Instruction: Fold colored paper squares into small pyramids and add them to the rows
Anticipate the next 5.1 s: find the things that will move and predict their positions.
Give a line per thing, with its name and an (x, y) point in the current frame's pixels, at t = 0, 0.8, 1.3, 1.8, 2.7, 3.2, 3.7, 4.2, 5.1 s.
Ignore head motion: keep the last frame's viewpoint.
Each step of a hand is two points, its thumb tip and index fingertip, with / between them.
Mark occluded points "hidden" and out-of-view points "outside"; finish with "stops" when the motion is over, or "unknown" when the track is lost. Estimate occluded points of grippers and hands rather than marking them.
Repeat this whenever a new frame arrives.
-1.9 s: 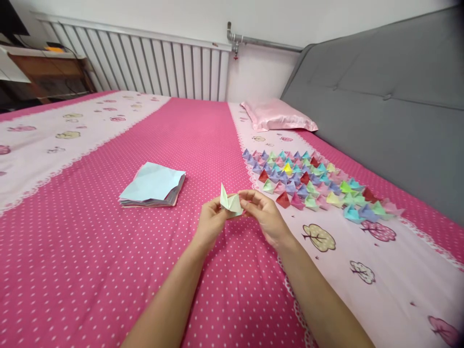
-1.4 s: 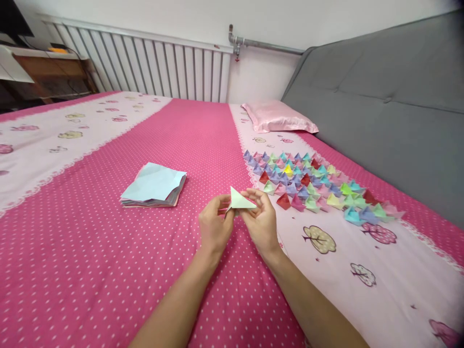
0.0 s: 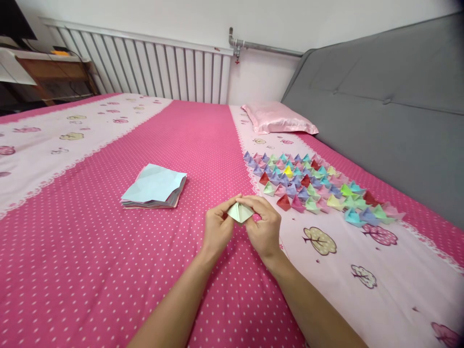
pale green origami paper: (240, 213) (233, 203) (238, 212) (242, 209) (241, 224) stops
left hand: (242, 210)/(245, 196) (239, 207)/(229, 186) (244, 212)/(239, 192) (251, 218)/(250, 219) (234, 223)/(238, 225) (238, 228)/(240, 224) (230, 229)/(238, 225) (233, 228)/(239, 227) (231, 217)/(233, 217)
right hand: (247, 209)/(236, 200) (245, 212)/(235, 194) (244, 205)/(243, 207) (248, 199)/(248, 203) (240, 216)/(240, 211) (241, 231)/(238, 219) (246, 232)/(241, 220) (245, 227)/(239, 223) (244, 220)/(240, 217)

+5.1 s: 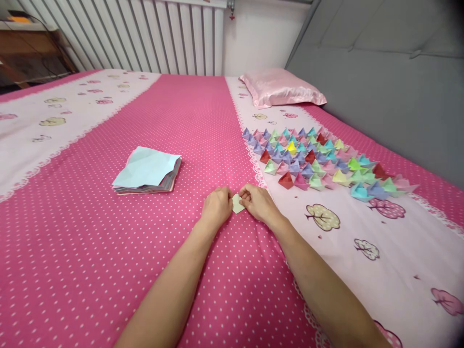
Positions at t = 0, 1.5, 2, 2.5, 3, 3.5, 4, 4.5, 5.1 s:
pale green origami paper: (237, 203) (235, 202) (235, 191) (238, 195) (239, 187) stops
left hand: (229, 198)/(231, 198) (223, 205)/(233, 203) (237, 196)/(236, 192) (236, 193)/(237, 191) (239, 193)/(230, 188) (238, 190)/(238, 187) (235, 191)/(238, 188) (235, 189)/(235, 186) (238, 192)/(238, 191)
right hand: (242, 201)/(238, 198) (240, 202)/(234, 197) (237, 193)/(236, 189) (245, 192)/(239, 188) (238, 192)/(248, 181) (240, 190)/(238, 188) (241, 191)/(239, 188) (250, 186)/(248, 183) (239, 191)/(240, 189)

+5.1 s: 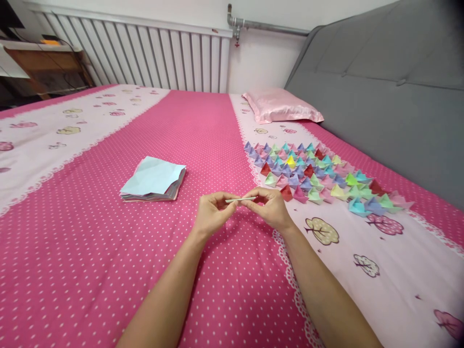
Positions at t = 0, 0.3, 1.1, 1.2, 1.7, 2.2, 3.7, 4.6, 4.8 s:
left hand: (240, 203)/(241, 202) (239, 204)/(239, 204) (229, 199)/(237, 193) (238, 201)/(240, 193) (235, 194)/(238, 198) (240, 197)/(243, 201) (247, 209)/(241, 191) (244, 204)/(237, 209) (241, 205)/(237, 203)
right hand: (242, 202)/(243, 200) (241, 203)/(240, 202) (248, 197)/(248, 198) (249, 193)/(249, 195) (243, 196)/(241, 194) (238, 201)/(237, 189) (239, 201)/(238, 200) stops

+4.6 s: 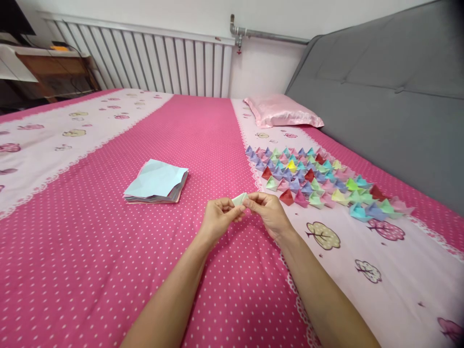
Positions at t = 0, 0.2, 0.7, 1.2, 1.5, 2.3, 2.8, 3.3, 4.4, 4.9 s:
pale green origami paper: (240, 200) (237, 204) (236, 210) stops
left hand: (246, 207)/(239, 213) (243, 209)/(239, 206) (234, 208)/(238, 207) (236, 209)/(238, 208) (234, 209)/(237, 209) (231, 208)/(235, 208) (230, 210)/(235, 210) (226, 208)/(229, 208) (226, 214)/(231, 218) (234, 211)/(232, 215)
right hand: (244, 201)/(243, 200) (241, 203)/(239, 202) (238, 210)/(236, 207) (238, 208)/(235, 207) (238, 208)/(235, 208) (237, 208)/(234, 208) (238, 209)/(235, 210) (242, 207)/(238, 209) (243, 211)/(243, 214) (242, 212)/(243, 215)

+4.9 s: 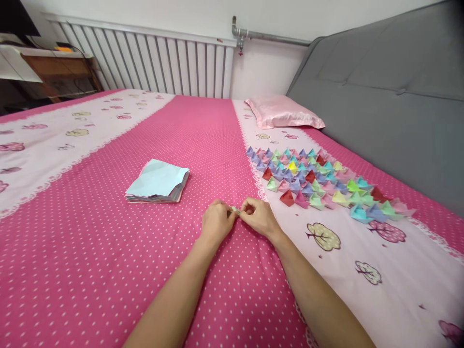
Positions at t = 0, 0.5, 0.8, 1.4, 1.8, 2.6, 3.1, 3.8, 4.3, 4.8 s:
pale green origami paper: (235, 211) (234, 212) (233, 211) (235, 210) (234, 213) (231, 198) (229, 202) (234, 201) (240, 200) (238, 196)
left hand: (234, 211)/(232, 215) (229, 212)/(231, 214) (229, 212)/(231, 214) (229, 212)/(234, 213) (230, 212)/(237, 211) (235, 198)/(238, 187) (233, 200)/(238, 192) (236, 195)/(243, 191) (237, 196)/(247, 192) (237, 190)/(245, 186)
right hand: (243, 212)/(244, 215) (242, 214)/(237, 213) (236, 213)/(235, 214) (238, 213)/(235, 213) (239, 213)/(235, 209) (232, 207)/(232, 198) (232, 209)/(231, 199) (236, 204)/(236, 201) (238, 204)/(236, 206) (237, 199)/(233, 200)

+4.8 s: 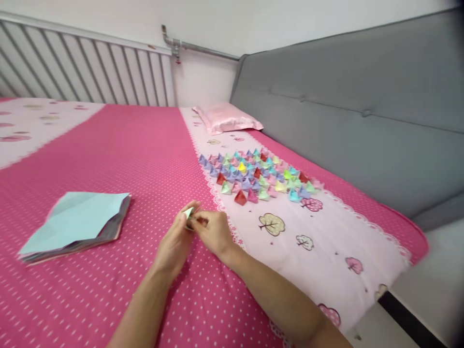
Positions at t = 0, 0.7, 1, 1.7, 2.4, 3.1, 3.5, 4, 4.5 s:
pale green origami paper: (189, 217) (182, 222) (181, 224) (179, 223) (283, 196) (282, 198) (282, 197) (287, 204) (287, 204)
left hand: (185, 211)/(195, 204) (180, 215)/(184, 205) (176, 216)/(182, 206) (164, 213)/(181, 208) (177, 211)/(185, 215) (178, 211)/(186, 216) (178, 212)/(186, 216) (180, 213)/(186, 217) (173, 227)/(181, 239)
right hand: (190, 219)/(186, 222) (181, 229)/(182, 214) (182, 234)/(183, 222) (187, 234)/(181, 233) (290, 200)/(287, 199) (296, 202)/(293, 194) (288, 201)/(285, 200) (294, 191)/(293, 184) (173, 205)/(169, 200)

